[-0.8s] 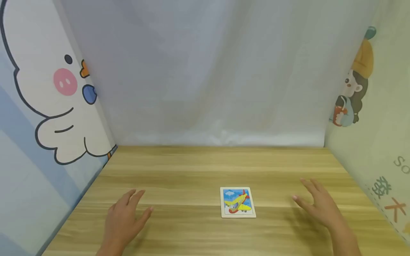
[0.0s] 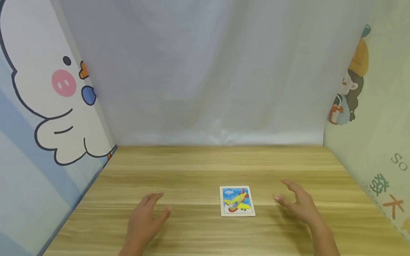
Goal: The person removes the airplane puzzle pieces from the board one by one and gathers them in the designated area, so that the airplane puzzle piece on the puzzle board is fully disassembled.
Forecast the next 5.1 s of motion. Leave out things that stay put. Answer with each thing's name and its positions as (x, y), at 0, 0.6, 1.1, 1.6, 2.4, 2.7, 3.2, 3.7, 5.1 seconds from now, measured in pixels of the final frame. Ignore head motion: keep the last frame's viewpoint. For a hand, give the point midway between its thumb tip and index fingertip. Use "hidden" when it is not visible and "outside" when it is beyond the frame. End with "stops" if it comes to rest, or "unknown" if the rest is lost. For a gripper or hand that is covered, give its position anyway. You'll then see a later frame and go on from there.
left hand: (168, 197) (197, 202) (212, 199) (221, 199) (231, 210) stops
right hand: (271, 185) (253, 188) (240, 185) (231, 183) (225, 186) (225, 189) (226, 190) (226, 189) (228, 181)

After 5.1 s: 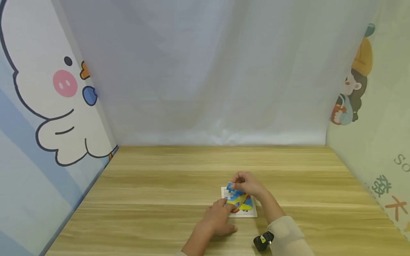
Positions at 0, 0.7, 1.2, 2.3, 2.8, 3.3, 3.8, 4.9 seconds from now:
blue puzzle piece with cloud: (231, 187) (237, 187) (247, 183) (256, 176) stops
left hand: (232, 212) (235, 212) (242, 214) (242, 215) unknown
right hand: (228, 182) (233, 181) (243, 179) (251, 170) (250, 170) (249, 169) (250, 171) (242, 179)

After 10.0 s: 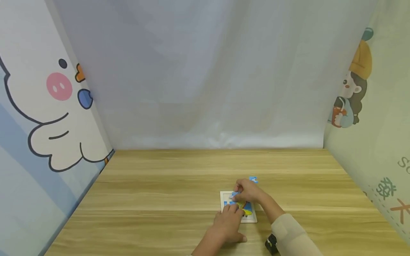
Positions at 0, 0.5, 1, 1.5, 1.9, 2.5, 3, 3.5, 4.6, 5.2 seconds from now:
blue sky puzzle piece: (234, 195) (235, 195) (236, 196) (239, 192) (240, 193) (249, 193) (259, 191) (267, 189) (269, 181) (268, 180)
left hand: (240, 221) (242, 221) (242, 221) (243, 221) (244, 218) (249, 220) stops
right hand: (230, 191) (231, 192) (233, 191) (236, 187) (236, 189) (246, 187) (254, 185) (262, 184) (264, 175) (262, 175)

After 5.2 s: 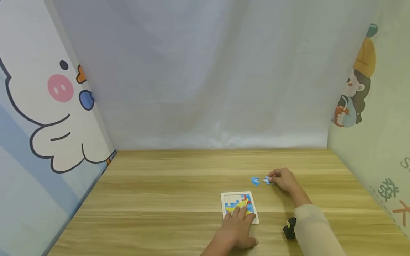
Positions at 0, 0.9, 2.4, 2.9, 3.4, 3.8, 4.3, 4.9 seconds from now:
right hand: (262, 175) (267, 176) (247, 188) (242, 193) stops

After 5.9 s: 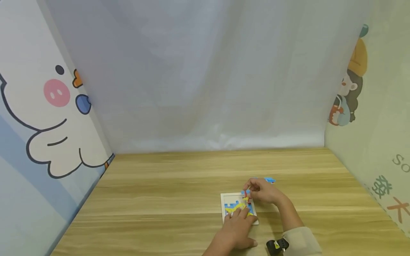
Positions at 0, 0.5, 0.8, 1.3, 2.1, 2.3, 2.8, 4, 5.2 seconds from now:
airplane tail puzzle piece: (246, 195) (256, 194) (265, 193) (274, 192) (280, 188) (281, 187) (284, 186) (284, 180) (282, 180)
left hand: (252, 225) (250, 224) (241, 222) (233, 226) (233, 231) stops
right hand: (242, 189) (252, 187) (259, 188) (267, 185) (274, 182) (276, 182) (278, 180) (278, 174) (275, 181)

